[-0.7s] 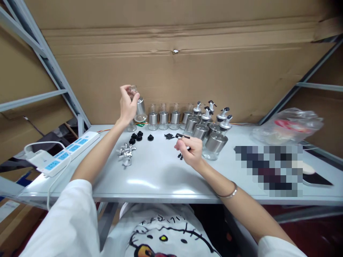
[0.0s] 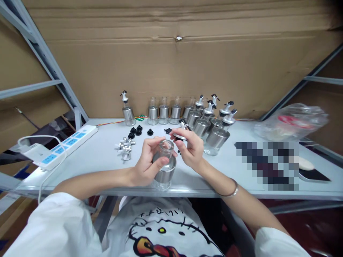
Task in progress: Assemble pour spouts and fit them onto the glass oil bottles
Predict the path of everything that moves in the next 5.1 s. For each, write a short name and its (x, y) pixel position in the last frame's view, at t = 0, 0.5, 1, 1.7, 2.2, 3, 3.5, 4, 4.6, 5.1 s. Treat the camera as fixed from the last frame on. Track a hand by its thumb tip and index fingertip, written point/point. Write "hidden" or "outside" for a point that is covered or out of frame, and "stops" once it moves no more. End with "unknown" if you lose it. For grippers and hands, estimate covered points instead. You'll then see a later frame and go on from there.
glass oil bottle with steel sleeve: (165, 167) (166, 167) (165, 167) (167, 173) (166, 172) (167, 171) (162, 163) (148, 129) (142, 114) (141, 114)
assembled silver and black pour spout: (182, 130) (179, 128) (171, 131) (164, 133) (164, 133) (165, 135) (168, 131) (147, 106) (139, 97) (139, 97)
left hand: (166, 160)/(167, 143) (169, 156)/(169, 142) (169, 149)/(163, 130) (170, 148)/(162, 137) (169, 148)/(160, 141) (170, 150)/(162, 137) (171, 149)/(164, 133) unknown
right hand: (178, 143)/(174, 131) (177, 144)/(177, 130) (169, 143)/(166, 129) (166, 142)/(160, 135) (167, 142)/(161, 137) (168, 144)/(163, 137) (180, 145)/(176, 133) (179, 140)/(171, 139) (157, 172)/(149, 160) (159, 181)/(148, 160)

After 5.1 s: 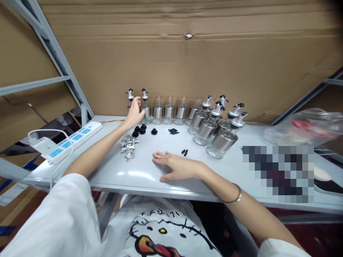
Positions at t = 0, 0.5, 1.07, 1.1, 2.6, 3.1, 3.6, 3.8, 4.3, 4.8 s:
silver spout body: hidden (132, 142) (138, 149) (139, 149) (162, 154) (163, 152) stops
left hand: (143, 111)/(142, 101) (135, 142)/(136, 137) (138, 152)/(138, 147) (138, 151)/(138, 147) (157, 153)/(158, 153) (162, 163)/(163, 151) (162, 160)/(164, 150) (162, 161)/(164, 149) (164, 163)/(168, 152) (163, 162)/(169, 153)
right hand: (161, 182)/(151, 159) (161, 181)/(151, 159) (162, 181)/(151, 160) (162, 181)/(151, 160) (164, 147)/(163, 152) (167, 144)/(163, 148) (167, 144)/(165, 143) (167, 144)/(166, 145) (167, 144)/(167, 146) (186, 145)/(183, 149)

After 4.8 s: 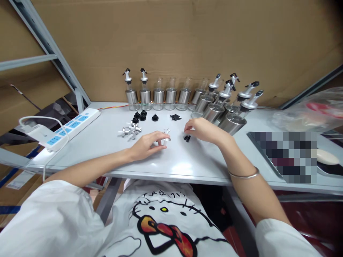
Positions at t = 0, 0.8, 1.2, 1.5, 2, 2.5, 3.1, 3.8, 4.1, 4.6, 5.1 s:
small black spout cap: hidden (189, 135) (188, 135) (189, 135) (181, 120) (173, 130) (172, 132) (172, 130) (172, 129) (172, 131) (173, 132)
right hand: (189, 131)/(186, 135) (195, 134)/(189, 138) (195, 135)/(187, 137) (194, 134)/(187, 137) (182, 121)/(180, 121) (171, 133)/(173, 130) (171, 134)/(176, 135) (174, 127)/(178, 133) (173, 130)/(175, 133) (173, 132)/(175, 137) (174, 133)/(176, 138)

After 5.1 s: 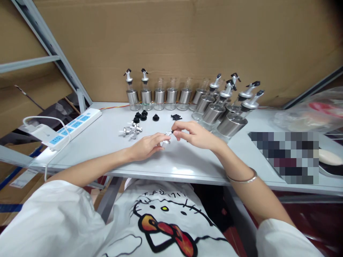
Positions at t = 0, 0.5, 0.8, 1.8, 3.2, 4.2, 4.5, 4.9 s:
silver spout body: (166, 139) (166, 140) (166, 140) (166, 140) (170, 140) (168, 136) (168, 135) (173, 129)
small black spout cap: (173, 131) (173, 132) (172, 133) (172, 134) (180, 135) (178, 130) (177, 130) hidden
black spout stopper: (136, 121) (136, 121) (136, 121) (136, 121) (136, 121) (136, 117) (145, 115) (163, 140)
left hand: (163, 148)/(172, 139) (163, 148)/(172, 140) (162, 149)/(172, 141) (163, 149)/(170, 143) (164, 151)/(169, 140) (136, 118)/(138, 116) (145, 119)/(145, 118) (162, 144)/(162, 141)
right hand: (174, 133)/(176, 138) (174, 134)/(176, 139) (174, 135)/(176, 140) (172, 135)/(174, 140) (168, 133)/(171, 141) (170, 131)/(169, 136) (169, 130)/(168, 135) (176, 123)/(174, 128)

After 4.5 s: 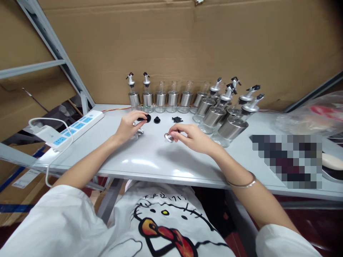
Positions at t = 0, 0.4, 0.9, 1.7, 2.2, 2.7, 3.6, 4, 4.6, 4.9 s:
silver spout body: (169, 137) (174, 131) (175, 131) (168, 134) (168, 135) (168, 135) (168, 138) (166, 137) (169, 134) (169, 136)
black spout stopper: (147, 118) (165, 142) (163, 137) (162, 134) (162, 135) (161, 135) (161, 138) (160, 138) (164, 134) (164, 138)
left hand: (146, 121)/(146, 120) (163, 146)/(164, 143) (163, 138)/(162, 133) (160, 137)/(161, 131) (162, 139)/(160, 134) (163, 141)/(159, 134) (162, 144)/(158, 138) (163, 142)/(159, 137) (155, 133)/(160, 129) (161, 141)/(163, 135)
right hand: (171, 133)/(170, 137) (177, 126)/(176, 130) (178, 126)/(176, 131) (172, 136)/(169, 135) (172, 137)/(169, 136) (169, 137)/(169, 139) (168, 140)/(170, 143) (167, 140)/(167, 141) (169, 132)/(167, 137) (169, 134)/(167, 139)

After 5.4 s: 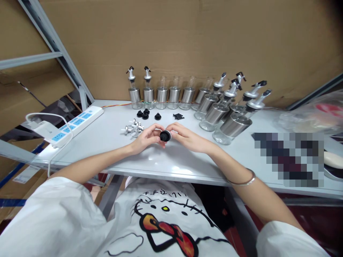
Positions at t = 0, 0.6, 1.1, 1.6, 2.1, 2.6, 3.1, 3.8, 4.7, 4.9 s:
left hand: (161, 139)/(164, 132) (165, 137)/(163, 130) (166, 139)/(162, 132) (166, 139)/(160, 134) (168, 144)/(161, 138) (165, 145)/(161, 138) (163, 149)/(159, 140) (166, 142)/(160, 137) (164, 146)/(159, 138) (163, 147)/(159, 139)
right hand: (170, 132)/(166, 137) (168, 135)/(165, 132) (166, 138)/(165, 133) (167, 139)/(165, 135) (167, 145)/(168, 139) (167, 145)/(169, 139) (167, 147)/(169, 142) (166, 143)/(167, 137) (167, 146)/(165, 138) (166, 147)/(165, 140)

